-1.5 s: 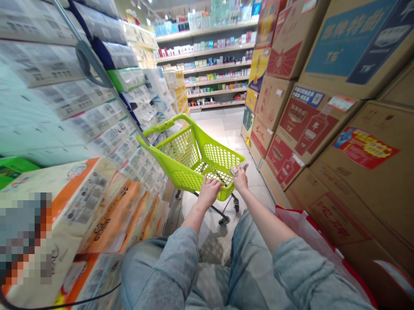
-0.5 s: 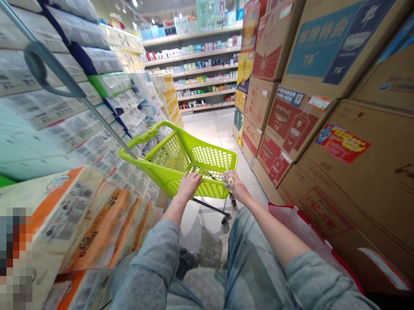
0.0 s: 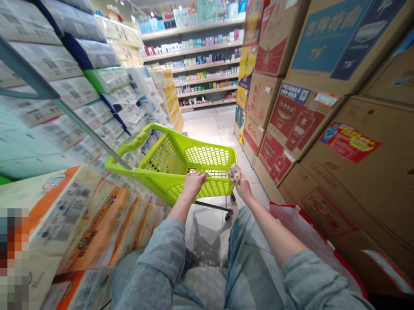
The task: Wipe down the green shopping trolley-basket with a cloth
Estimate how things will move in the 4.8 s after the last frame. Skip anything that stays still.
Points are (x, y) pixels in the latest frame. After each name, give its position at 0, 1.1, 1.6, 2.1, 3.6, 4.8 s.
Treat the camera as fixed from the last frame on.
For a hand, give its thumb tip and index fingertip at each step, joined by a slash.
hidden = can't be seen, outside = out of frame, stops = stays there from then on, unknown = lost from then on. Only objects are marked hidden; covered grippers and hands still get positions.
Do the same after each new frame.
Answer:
green shopping trolley: (183, 168) (178, 169) (176, 169) (177, 171) (172, 171) (172, 171)
beige patterned cloth: (234, 174) (234, 172) (234, 170) (228, 187) (215, 174) (226, 188)
left hand: (207, 179)/(205, 180) (208, 180)/(207, 181) (208, 179)/(207, 180) (207, 179)/(207, 180) (184, 181)/(182, 183) (186, 180)/(184, 184)
right hand: (233, 178)/(232, 169) (230, 171)/(230, 168) (231, 165)/(230, 166) (226, 184)/(223, 183) (214, 179)/(210, 171) (232, 185)/(233, 184)

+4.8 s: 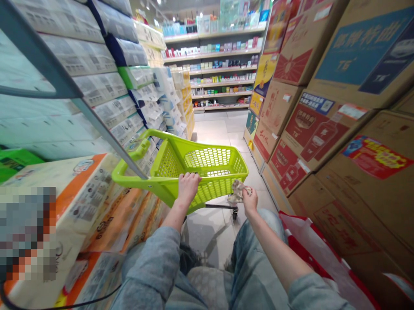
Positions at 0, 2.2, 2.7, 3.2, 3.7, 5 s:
beige patterned cloth: (237, 191) (224, 192) (226, 197) (225, 194) (221, 191) (219, 194)
left hand: (201, 178)/(198, 181) (205, 177)/(203, 180) (206, 177)/(203, 180) (208, 177)/(206, 180) stops
right hand: (244, 189)/(245, 188) (224, 191)/(225, 184) (226, 195)/(224, 188) (225, 196)/(223, 188) (221, 197)/(220, 186) (219, 200)/(215, 190)

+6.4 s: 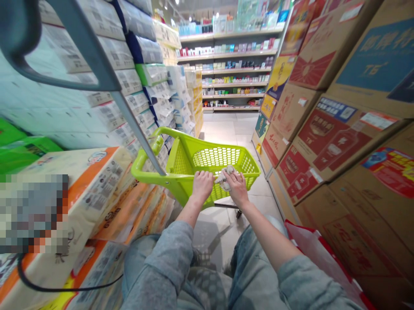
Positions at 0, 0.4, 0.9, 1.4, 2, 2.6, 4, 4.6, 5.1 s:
green shopping trolley: (199, 165) (201, 169) (202, 169) (203, 168) (205, 168) stops
beige patterned cloth: (226, 177) (243, 175) (214, 176) (204, 176) (253, 172) (226, 175) (208, 175) (209, 173) (193, 172)
left hand: (214, 178)/(211, 179) (196, 178)/(191, 177) (189, 179)/(186, 178) (190, 178)/(185, 179) (193, 178)/(187, 180) (194, 178)/(189, 180) (180, 172)/(172, 171) (182, 172)/(172, 174) (185, 170)/(176, 172)
right hand: (231, 183)/(223, 172) (248, 177)/(243, 173) (219, 177)/(220, 178) (209, 177)/(209, 178) (258, 172)/(252, 171) (231, 177)/(228, 177) (207, 173)/(209, 177) (208, 172)/(209, 172) (190, 171)/(192, 173)

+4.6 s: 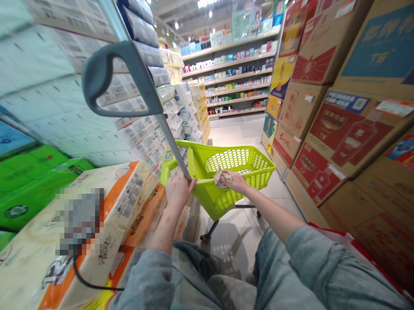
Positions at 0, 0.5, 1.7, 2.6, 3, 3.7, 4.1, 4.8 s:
beige patterned cloth: (221, 178) (206, 178) (239, 175) (219, 180) (237, 175) (228, 187) (224, 193) (220, 190)
left hand: (196, 178)/(187, 181) (199, 177)/(191, 179) (197, 177)/(190, 181) (202, 176)/(193, 179) (202, 176)/(193, 179) (203, 175)/(195, 178) (206, 174)/(198, 176) (203, 173)/(197, 176)
right hand: (220, 177)/(221, 177) (203, 177)/(206, 179) (239, 175)/(236, 174) (219, 183)/(216, 177) (239, 180)/(236, 173) unknown

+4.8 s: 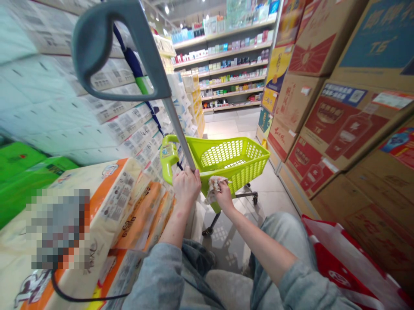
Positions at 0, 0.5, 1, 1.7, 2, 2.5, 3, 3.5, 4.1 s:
beige patterned cloth: (215, 187) (218, 182) (221, 172) (234, 169) (238, 167) (238, 167) (238, 165) (231, 167) (215, 177)
left hand: (197, 170)/(192, 173) (197, 170)/(192, 173) (197, 170)/(191, 174) (198, 171)/(192, 174) (197, 171)/(191, 174) (197, 171)/(191, 172) (196, 172)/(186, 179) (197, 173)/(188, 182) (199, 175)/(190, 184)
right hand: (214, 188)/(210, 184) (216, 181)/(214, 177) (221, 175)/(217, 170) (235, 171)/(233, 169) (238, 169)/(236, 167) (238, 168)/(234, 162) (237, 166)/(234, 162) (228, 173)/(226, 165) (215, 181)/(211, 172)

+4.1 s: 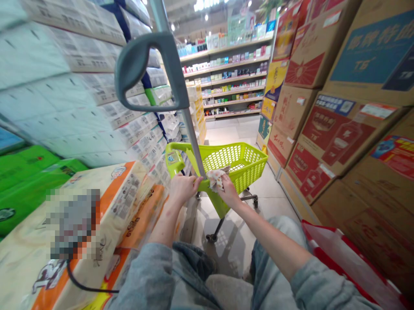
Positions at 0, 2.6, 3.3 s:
beige patterned cloth: (216, 180) hidden (208, 150)
left hand: (202, 177)/(193, 186) (190, 170)/(195, 170) (192, 170)/(197, 171)

